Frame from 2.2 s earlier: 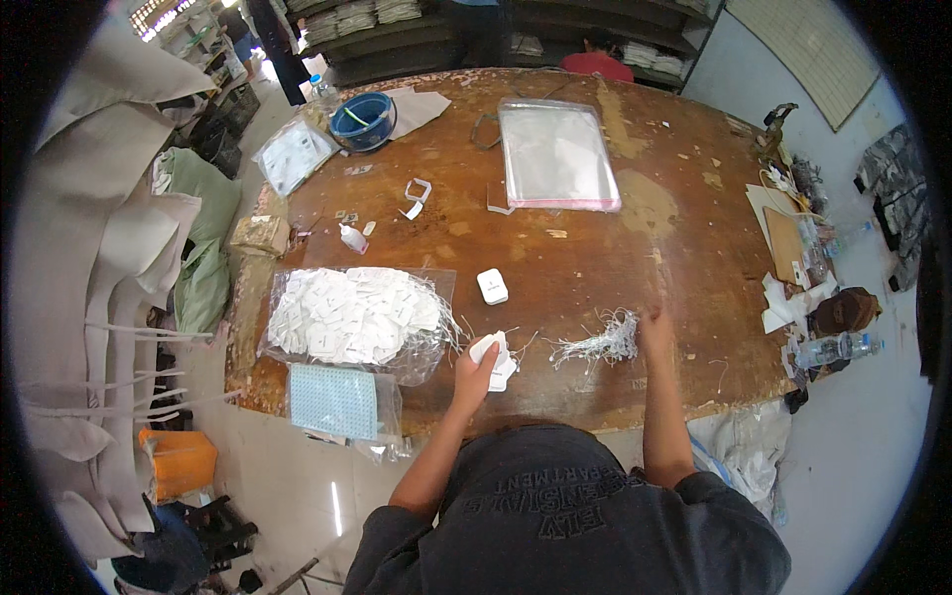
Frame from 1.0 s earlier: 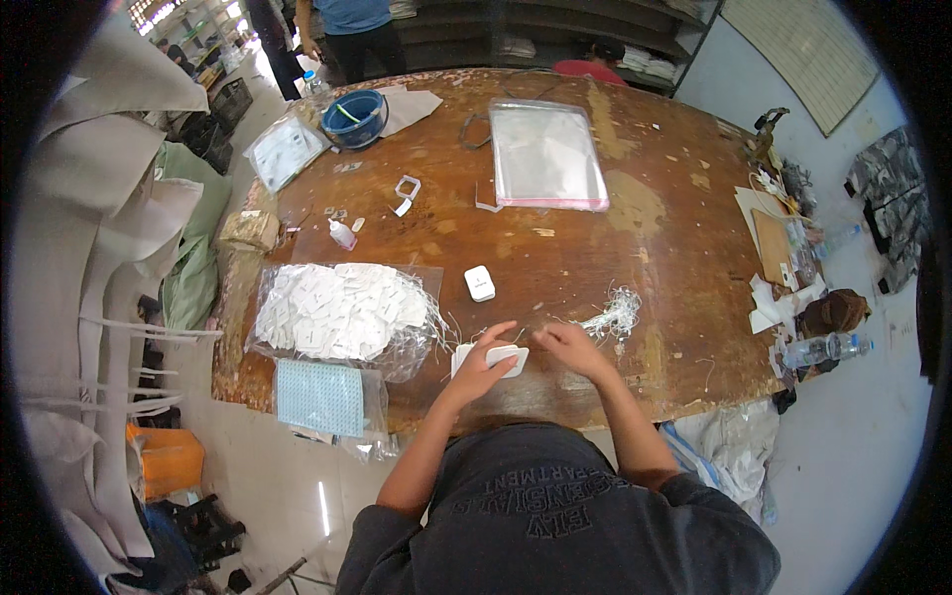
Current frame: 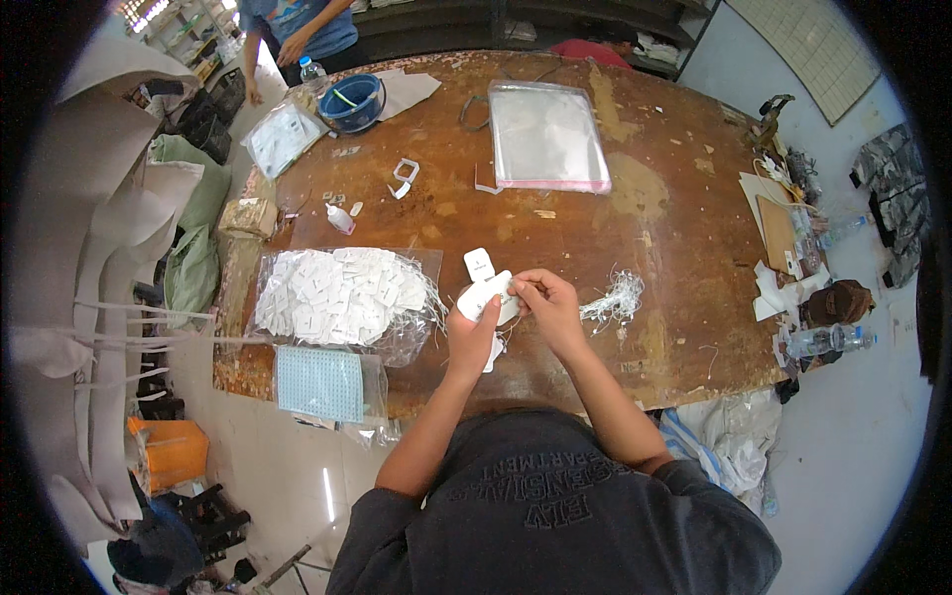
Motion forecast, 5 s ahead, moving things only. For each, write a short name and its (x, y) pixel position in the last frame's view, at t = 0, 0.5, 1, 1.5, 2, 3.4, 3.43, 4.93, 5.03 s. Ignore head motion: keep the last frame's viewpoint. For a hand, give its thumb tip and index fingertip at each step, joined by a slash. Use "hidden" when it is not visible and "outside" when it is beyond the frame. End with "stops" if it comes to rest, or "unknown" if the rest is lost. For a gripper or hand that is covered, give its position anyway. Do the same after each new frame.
small bunch of white hang tags: (480, 296) (476, 302) (494, 299) (493, 308) (488, 317) (462, 339) (460, 340) (487, 308) (487, 305)
white tag string: (513, 284) (501, 277) (504, 294) (517, 311) (514, 311) hidden hidden hidden hidden
white tag string: hidden hidden hidden hidden hidden hidden hidden (546, 292) (524, 296)
left hand: (496, 298)/(494, 287) (494, 300)/(487, 290) (503, 325)/(512, 312) (502, 333)/(509, 320) (497, 319)/(490, 312) (484, 342)/(478, 339) (478, 341)/(473, 339) (501, 310)/(503, 304) (502, 307)/(503, 301)
right hand: (518, 285)/(515, 285) (505, 284)/(508, 283) (508, 292)/(506, 298) (523, 304)/(518, 296) (518, 314)/(520, 304) (597, 292)/(606, 290) (602, 291)/(612, 289) (558, 293)/(556, 299) (532, 300)/(531, 301)

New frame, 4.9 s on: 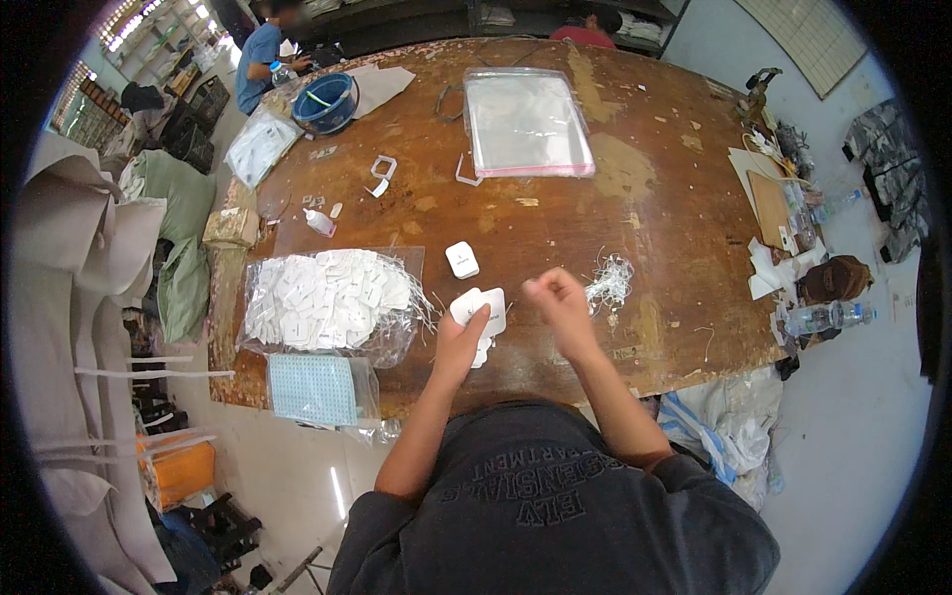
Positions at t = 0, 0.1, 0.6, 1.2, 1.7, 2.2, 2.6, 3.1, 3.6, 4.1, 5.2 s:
small bunch of white hang tags: (470, 305) (469, 302) (462, 308) (470, 286) (454, 334) (444, 334) (474, 331) (548, 348) (570, 345) (574, 332) (550, 314)
white tag string: (528, 286) (506, 291) (498, 284) (498, 291) hidden hidden hidden hidden hidden hidden hidden
white tag string: hidden hidden hidden hidden hidden (634, 264) (628, 274) (564, 351) (618, 358) (591, 328) (562, 306)
left hand: (483, 306)/(486, 299) (484, 303)/(485, 297) (487, 304)/(477, 297) (484, 317)/(492, 298) (468, 335)/(457, 328) (454, 330)/(447, 325) (491, 332)/(488, 321) (561, 355)/(563, 349) (583, 354)/(578, 353) (576, 336)/(572, 320) (542, 326)/(550, 312)
right hand: (540, 286)/(539, 292) (514, 295)/(513, 296) (502, 290)/(505, 290) (499, 297)/(503, 303) (596, 261)/(604, 261) (638, 259)/(640, 263) (627, 277)/(624, 280) (570, 356)/(568, 363) (646, 368)/(640, 374) (604, 334)/(605, 326) (564, 314)/(563, 312)

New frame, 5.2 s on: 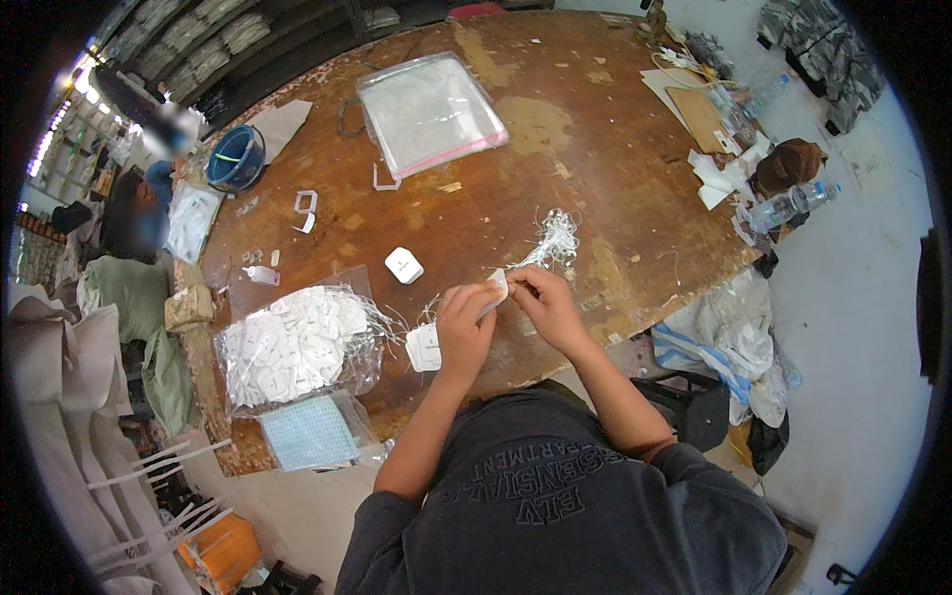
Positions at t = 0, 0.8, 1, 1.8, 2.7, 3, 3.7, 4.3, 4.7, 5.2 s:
small bunch of white hang tags: (494, 292) (463, 317) (467, 310) (476, 315) (449, 332) (438, 330) stops
white tag string: (509, 278) (486, 288) (478, 299) (482, 300) (487, 292) (458, 303) hidden hidden hidden hidden
left hand: (492, 305)/(495, 289) (462, 320)/(457, 314) (466, 313)/(461, 303) (475, 319)/(471, 309) (448, 338)/(440, 334) (440, 337)/(430, 331) (502, 405)/(507, 400) (501, 409)/(509, 402) (503, 409)/(509, 407) (473, 428)/(474, 425)
right hand: (510, 287)/(509, 285) (493, 287)/(495, 286) (478, 295)/(478, 300) (479, 304)/(478, 309) (523, 264)/(520, 266) (522, 267)/(516, 268) (582, 408)/(580, 404) (606, 435)/(598, 424) (610, 425)/(617, 420) (587, 412)/(595, 407)

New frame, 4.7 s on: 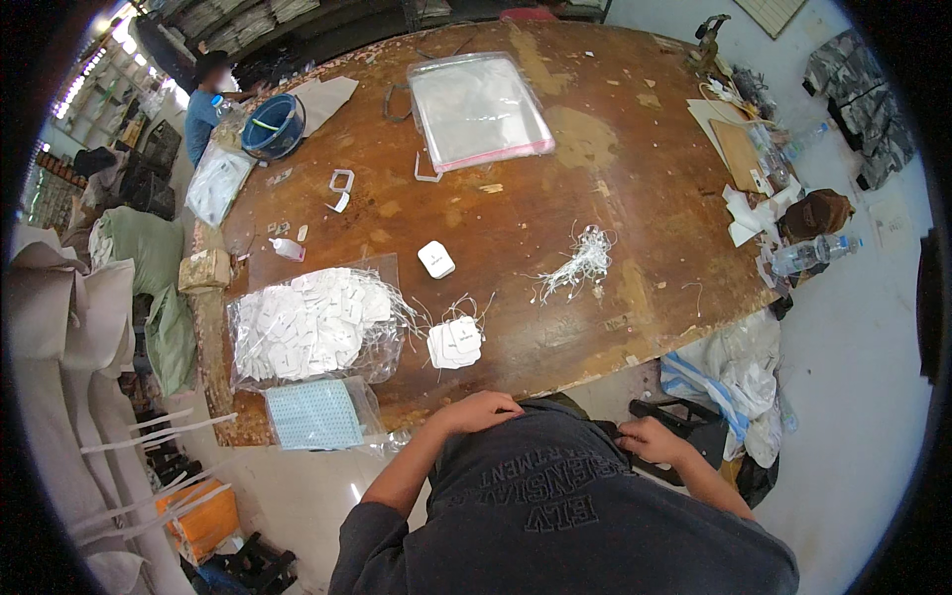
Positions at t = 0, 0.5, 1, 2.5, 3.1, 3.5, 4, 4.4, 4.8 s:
stack of white hang tags: (436, 259) (436, 259) (436, 259) (445, 279) (462, 360) (443, 355) (443, 331) stops
white tag string: hidden hidden hidden hidden hidden (512, 286) (478, 315) stops
left hand: (517, 416)/(522, 415) (485, 431)/(486, 429) (482, 420)/(481, 416) (419, 317)/(428, 310) (458, 347)/(467, 336) (445, 351)/(448, 340) (460, 332)/(453, 319) stops
right hand: (618, 445)/(625, 440) (599, 429)/(607, 425) (588, 399)/(587, 395) (455, 301)/(442, 264) (529, 282)/(532, 273) (525, 290)/(519, 285) (483, 320)/(484, 318) (477, 314)/(477, 320) (478, 320)/(473, 313)

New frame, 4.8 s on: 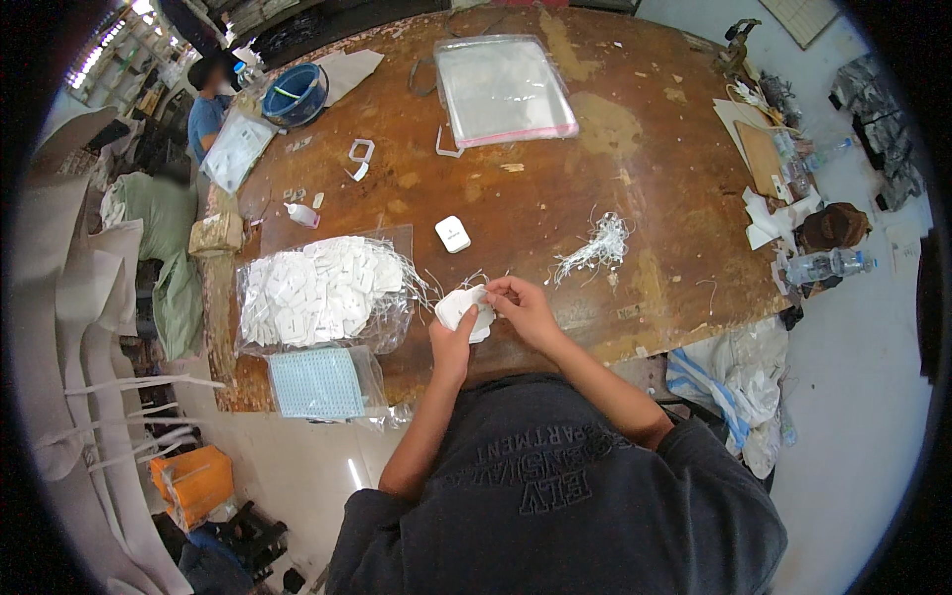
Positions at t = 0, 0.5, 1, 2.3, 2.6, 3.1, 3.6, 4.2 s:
stack of white hang tags: (457, 308) (457, 309) (455, 312) (466, 306) (454, 319) (454, 324) (477, 332) (466, 311)
white tag string: hidden hidden hidden hidden (541, 270) (512, 275) (506, 319) (493, 300)
left hand: (473, 307)/(468, 295) (473, 308)/(468, 298) (471, 310)/(466, 299) (477, 330)/(485, 313) (471, 320)/(461, 313) (467, 327)/(458, 316) (492, 333)/(490, 322) (483, 313)/(480, 299)
right hand: (490, 296)/(486, 289) (488, 299)/(486, 297) (482, 298)/(482, 298) (490, 298)/(487, 304) (545, 271)/(547, 267) (524, 287)/(518, 281) (519, 319)/(519, 315) (492, 304)/(494, 300)

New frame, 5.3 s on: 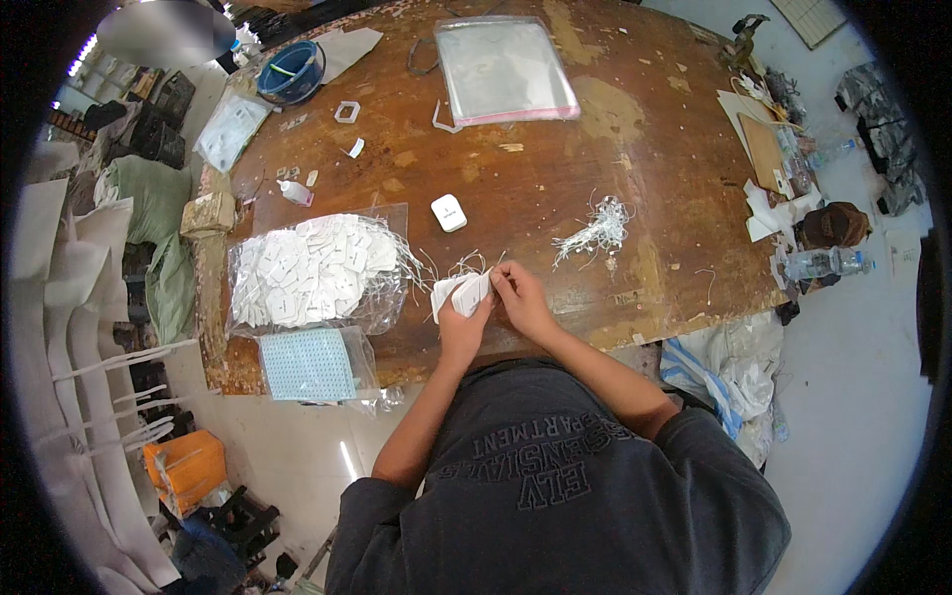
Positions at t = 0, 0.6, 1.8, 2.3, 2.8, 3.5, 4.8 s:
stack of white hang tags: (469, 295) (478, 299) (531, 283) (582, 267) (573, 262) (569, 268) (440, 294)
white tag string: (494, 272) (517, 272) hidden hidden hidden hidden hidden
white tag string: hidden hidden (585, 280) (627, 268) (607, 254) (582, 260) hidden
left hand: (487, 297)/(479, 284) (483, 304)/(479, 289) (545, 287)/(538, 275) (599, 279)/(590, 263) (592, 269)/(584, 257) (567, 282)/(575, 263) (452, 290)/(448, 287)
right hand: (494, 274)/(493, 277) (537, 252)/(542, 257) (589, 286)/(592, 280) (631, 273)/(632, 271) (608, 261)/(609, 259) (583, 261)/(578, 265) (602, 234)/(604, 233)

